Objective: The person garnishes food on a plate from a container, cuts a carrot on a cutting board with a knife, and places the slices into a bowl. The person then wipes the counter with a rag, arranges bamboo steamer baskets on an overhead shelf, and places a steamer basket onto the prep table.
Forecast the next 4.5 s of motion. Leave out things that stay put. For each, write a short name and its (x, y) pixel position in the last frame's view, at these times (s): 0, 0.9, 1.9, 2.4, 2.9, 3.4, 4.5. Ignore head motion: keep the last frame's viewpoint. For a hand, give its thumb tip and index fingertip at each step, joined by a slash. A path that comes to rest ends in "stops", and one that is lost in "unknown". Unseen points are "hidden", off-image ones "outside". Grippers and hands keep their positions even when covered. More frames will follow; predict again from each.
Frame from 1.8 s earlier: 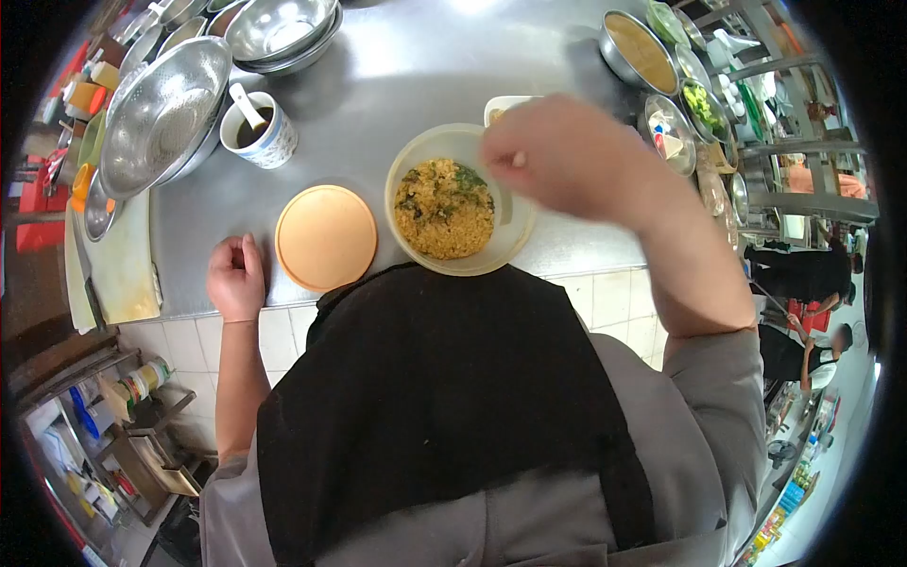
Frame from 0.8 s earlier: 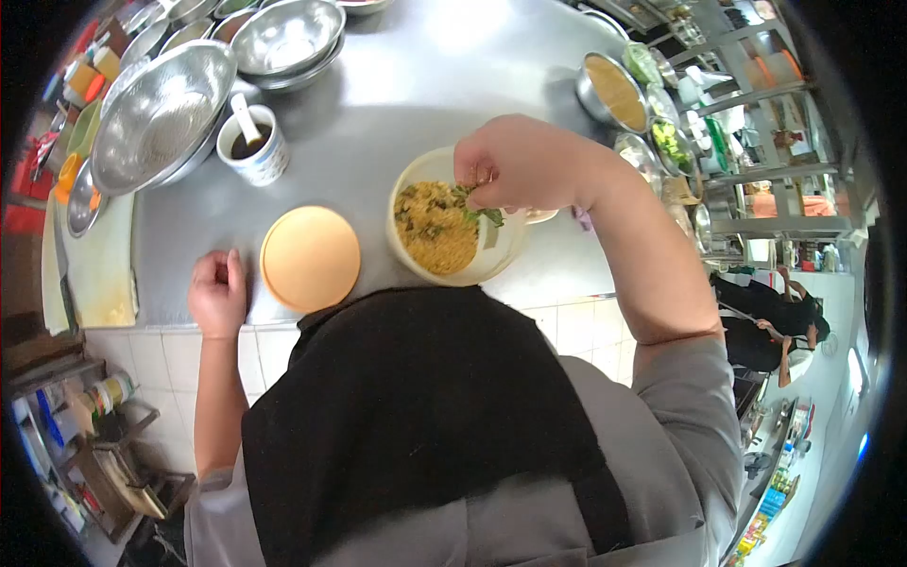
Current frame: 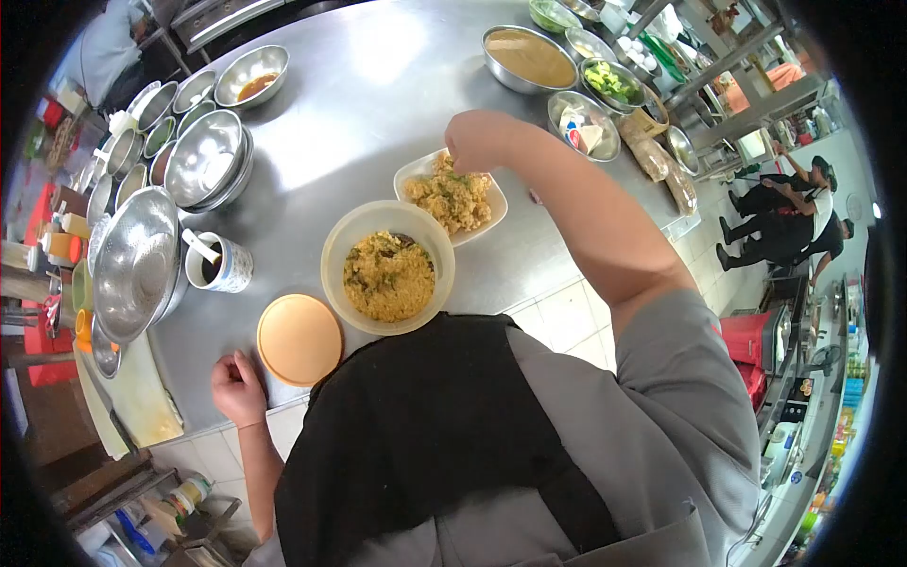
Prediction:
right hand: (469, 169)/(469, 162) (467, 166)/(468, 159) (388, 258)/(387, 260) (399, 241)/(400, 240) (387, 256)/(393, 254) (388, 257)/(401, 259) (400, 254)/(403, 254)

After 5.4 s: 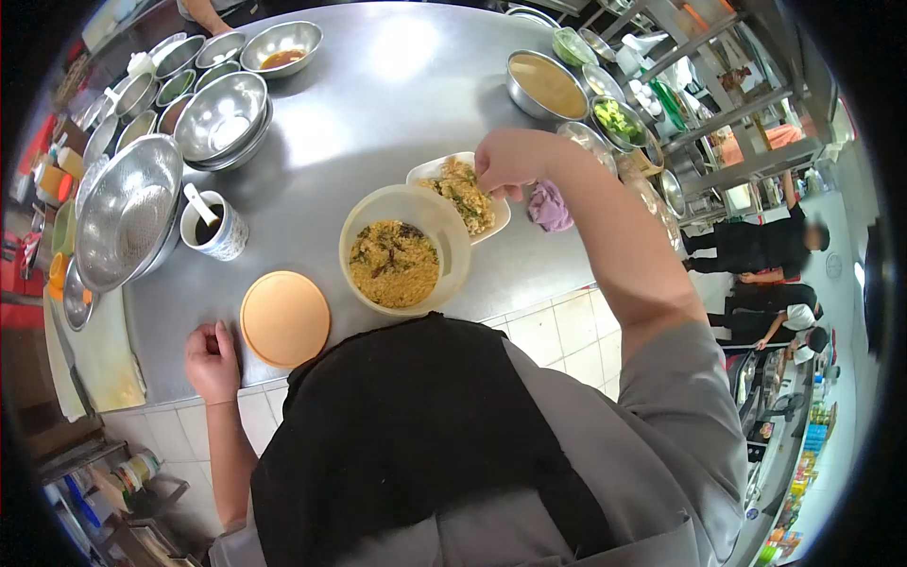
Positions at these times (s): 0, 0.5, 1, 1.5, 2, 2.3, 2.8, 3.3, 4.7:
purple rag: (550, 207) (550, 207) (550, 207) (550, 207) (550, 207) (550, 207) (550, 207) (550, 207) (572, 229)
left hand: (218, 324)/(217, 335) (220, 324)/(217, 335) (220, 323)/(218, 335) (221, 322)/(218, 335) (219, 323)/(218, 337) (219, 322)/(217, 336) (221, 322)/(218, 337) (222, 323)/(219, 336) (321, 358)/(269, 293)
right hand: (491, 190)/(494, 188) (499, 185)/(494, 183) (481, 174)/(482, 169) (403, 265)/(405, 266) (409, 267)/(408, 265) (485, 177)/(483, 173) (480, 152)/(477, 152) (449, 169)/(444, 170) (578, 235)/(582, 231)

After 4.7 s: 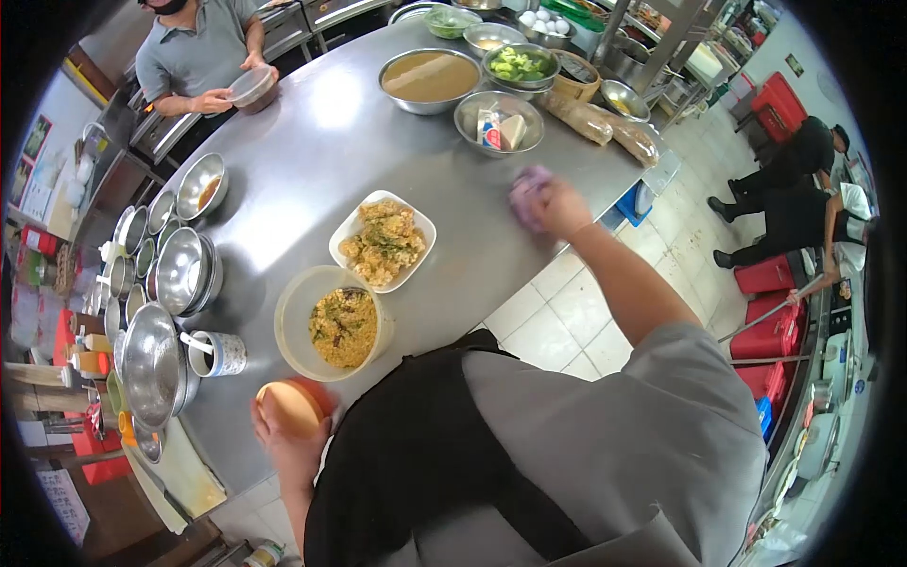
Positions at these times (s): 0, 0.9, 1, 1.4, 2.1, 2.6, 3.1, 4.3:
translucent plastic container: (333, 323) (333, 323) (333, 323) (374, 324) (408, 372) (492, 411) (578, 467) (425, 334)
round orange lid: (292, 408) (320, 324) (326, 314) (336, 313) (345, 396) (421, 450) (553, 505) (437, 329)
purple rag: (531, 197) (562, 176) (571, 174) (574, 173) (574, 173) (574, 173) (574, 173) hidden
left hand: (325, 424)/(263, 390) (357, 363)/(304, 281) (364, 355)/(313, 274) (370, 340)/(320, 277) (283, 400)/(306, 393) (388, 434)/(400, 418) (577, 529)/(548, 464) (433, 341)/(430, 337)
right hand: (532, 203)/(537, 196) (569, 176)/(571, 150) (558, 186)/(559, 157) (546, 206)/(545, 186) (451, 365)/(430, 378) (522, 419)/(482, 411) (627, 481)/(590, 465) (593, 516)/(582, 519)

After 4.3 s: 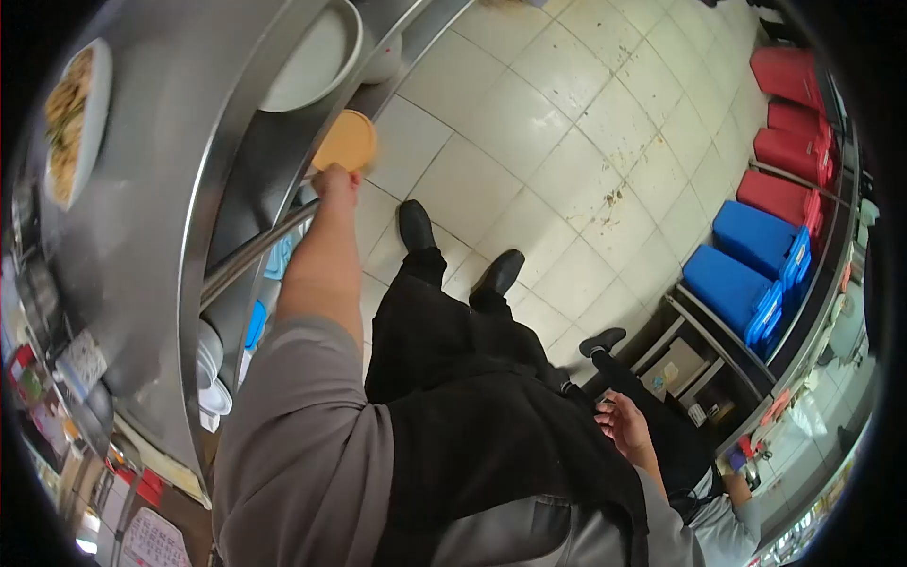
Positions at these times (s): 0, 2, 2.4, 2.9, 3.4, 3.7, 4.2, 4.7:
translucent plastic container: (340, 153) hidden hidden hidden hidden hidden hidden (297, 357)
round orange lid: (344, 142) hidden hidden hidden hidden hidden hidden (284, 351)
white square plate of fried food: (75, 122) (746, 253) (703, 417) (588, 533) (591, 554) (604, 544) (601, 556) hidden
left hand: (339, 161)/(335, 157) (713, 217)/(705, 168) (730, 385)/(726, 380) (610, 509)/(604, 507) (603, 539)/(601, 536) (612, 528)/(609, 525) (529, 521)/(529, 519) (462, 515)/(463, 512)
right hand: (623, 393)/(608, 395) (568, 460)/(558, 455) (469, 482)/(449, 480) (389, 464)/(382, 455) (363, 456)/(356, 448) (411, 504)/(404, 493) (404, 451)/(400, 445) (372, 416)/(370, 403)

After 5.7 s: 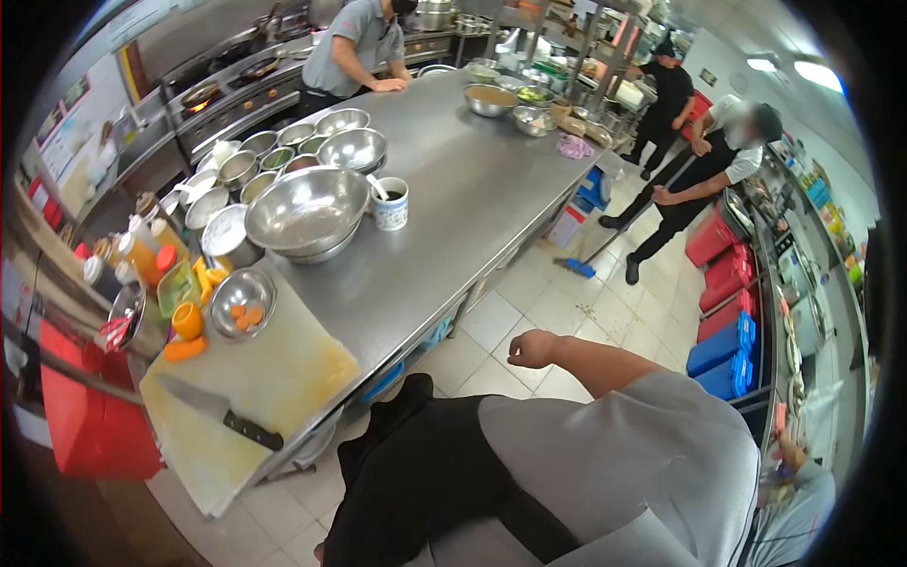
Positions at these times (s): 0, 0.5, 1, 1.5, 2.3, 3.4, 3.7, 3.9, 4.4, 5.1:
purple rag: (572, 146) (572, 146) (568, 144) (523, 170) (503, 225) (438, 243) (429, 238) (419, 231) (430, 244) (430, 244)
black-handled chef's knife: (222, 412) (222, 412) (222, 412) (222, 412) (222, 412) (222, 412) (222, 412) (222, 412) (204, 407) (319, 415)
left hand: (352, 478)/(353, 485) (311, 364)/(311, 372) (261, 297)/(257, 310) (323, 411)/(321, 422) (393, 514)/(397, 518) (332, 552)/(336, 552) (306, 544)/(312, 553) (270, 532)/(271, 537) (131, 505)/(135, 504) (231, 323)/(238, 329)
right hand: (511, 361)/(515, 357) (534, 218)/(536, 215) (566, 141)/(572, 136) (521, 165)/(524, 164) (501, 195)/(505, 200) (419, 236)/(422, 237) (421, 235)/(423, 236) (418, 249)/(419, 240) (255, 440)/(235, 411) (405, 449)/(383, 422)

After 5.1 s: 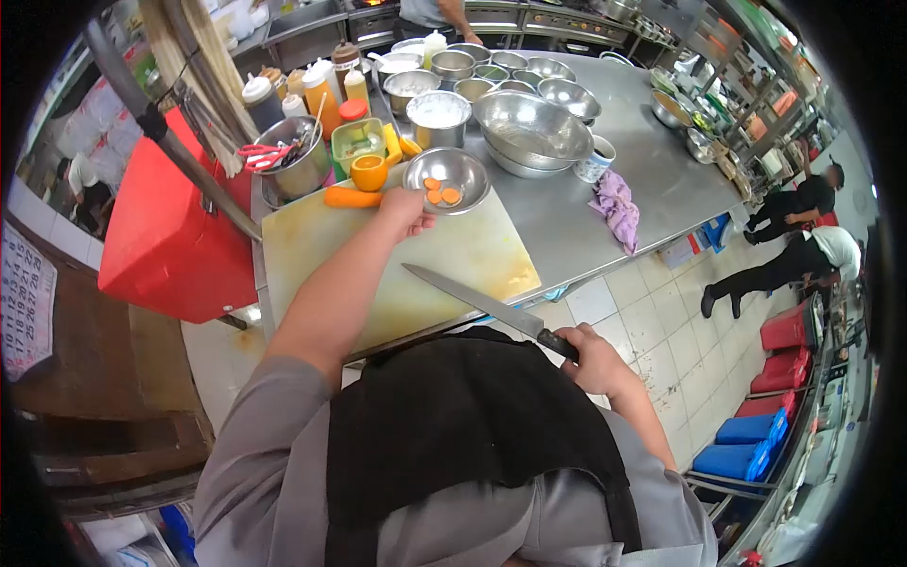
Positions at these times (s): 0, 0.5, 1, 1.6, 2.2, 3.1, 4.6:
black-handled chef's knife: (496, 309) (507, 315) (507, 317) (494, 312) (501, 307) (476, 268) (443, 276)
small shallow steel bowl: (446, 181) (449, 164) (446, 158) (443, 166) stops
peeled carrot: (351, 198) (351, 198) (351, 198) (357, 199) (364, 245) (408, 275) (410, 276)
left hand: (423, 192)/(422, 201) (410, 172)/(415, 140) (423, 167)/(424, 169) (345, 214)/(345, 190) (354, 249)/(346, 218) (411, 286)/(405, 259) (413, 283)/(410, 259)
right hand: (568, 366)/(558, 336) (576, 369)/(564, 342) (574, 375)/(563, 347) (565, 371)/(559, 344) (560, 363)/(547, 347) (523, 330)/(524, 321) (509, 331)/(506, 314)

